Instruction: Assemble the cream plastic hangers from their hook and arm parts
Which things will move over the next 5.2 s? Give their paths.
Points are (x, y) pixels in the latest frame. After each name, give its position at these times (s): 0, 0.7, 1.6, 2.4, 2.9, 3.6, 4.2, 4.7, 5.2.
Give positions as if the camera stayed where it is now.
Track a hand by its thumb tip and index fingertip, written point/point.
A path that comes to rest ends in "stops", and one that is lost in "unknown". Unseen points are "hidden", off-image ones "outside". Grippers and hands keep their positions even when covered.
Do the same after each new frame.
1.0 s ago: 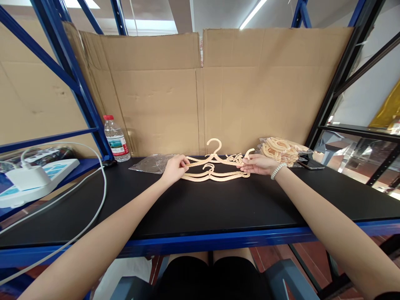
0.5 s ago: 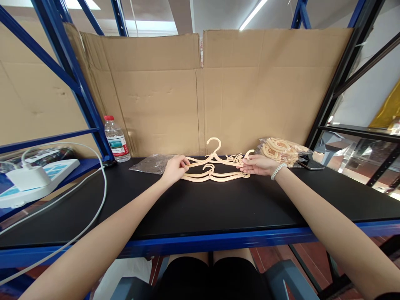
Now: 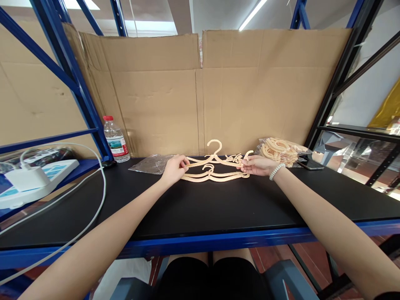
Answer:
cream plastic hanger: (215, 157) (214, 155) (212, 153) (209, 159) (211, 175) (212, 175) (212, 174) stops
left hand: (184, 169)/(188, 166) (184, 168)/(188, 166) (185, 169)/(188, 168) (183, 169)/(185, 170) (179, 177)/(182, 178) (184, 183)/(185, 183) (186, 180)/(185, 181) (185, 175)/(186, 176) (187, 177)/(190, 176)
right hand: (240, 163)/(244, 162) (239, 161)/(245, 160) (237, 157)/(243, 157) (246, 149)/(249, 151) (248, 168)/(247, 166) (250, 173)/(251, 173) (249, 173)/(251, 172) stops

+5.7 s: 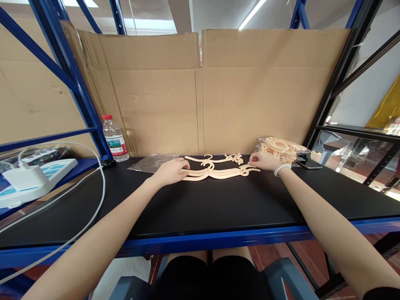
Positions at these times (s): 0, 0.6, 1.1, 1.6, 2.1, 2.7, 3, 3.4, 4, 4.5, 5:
cream plastic hanger body with hook: (208, 160) (208, 160) (208, 160) (208, 160) (208, 160) (208, 160) (208, 160) (208, 160) (209, 159) (208, 154) (203, 142)
left hand: (186, 172)/(187, 172) (187, 179)/(189, 175) (185, 175)/(188, 173) (186, 176)/(188, 174) (185, 175)/(188, 174) (187, 175)/(189, 174) (186, 172)/(187, 171) (191, 162)/(195, 159) (196, 160)/(199, 161) (195, 154)/(197, 155) (189, 148)/(191, 148)
right hand: (249, 164)/(252, 165) (250, 163)/(256, 164) (249, 164)/(252, 164) (247, 177)/(242, 169) (245, 174)/(243, 169) (245, 165)/(244, 166) (244, 162)/(241, 162) (243, 162)/(236, 162) (242, 158)/(239, 161) stops

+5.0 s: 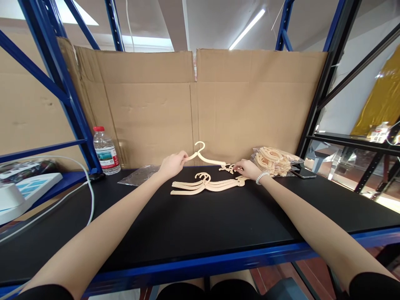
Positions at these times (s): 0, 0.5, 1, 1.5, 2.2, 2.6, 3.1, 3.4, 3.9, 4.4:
cream plastic hanger body with hook: (199, 154) (202, 160) (200, 175) (200, 179) (200, 179) (201, 181) (201, 183) (199, 180) (197, 173) (198, 174)
small cream hanger arm part: (236, 168) (245, 165) (239, 174) (234, 161) (245, 170) (242, 174) (240, 170) (241, 168) (244, 165) (246, 172)
left hand: (184, 160)/(187, 160) (189, 172)/(190, 172) (190, 186)/(193, 184) (189, 188)/(191, 187) (189, 188)/(190, 188) (189, 190)/(190, 189) (188, 190)/(190, 190) (188, 188)/(190, 188) stops
right hand: (238, 169)/(234, 171) (242, 159)/(236, 158) (241, 163)/(239, 164) (236, 175)/(239, 172) (239, 178)/(241, 179) (238, 184)/(238, 185) (234, 185)/(238, 183) (231, 184)/(236, 181) (235, 176)/(232, 173) (246, 169)/(246, 167)

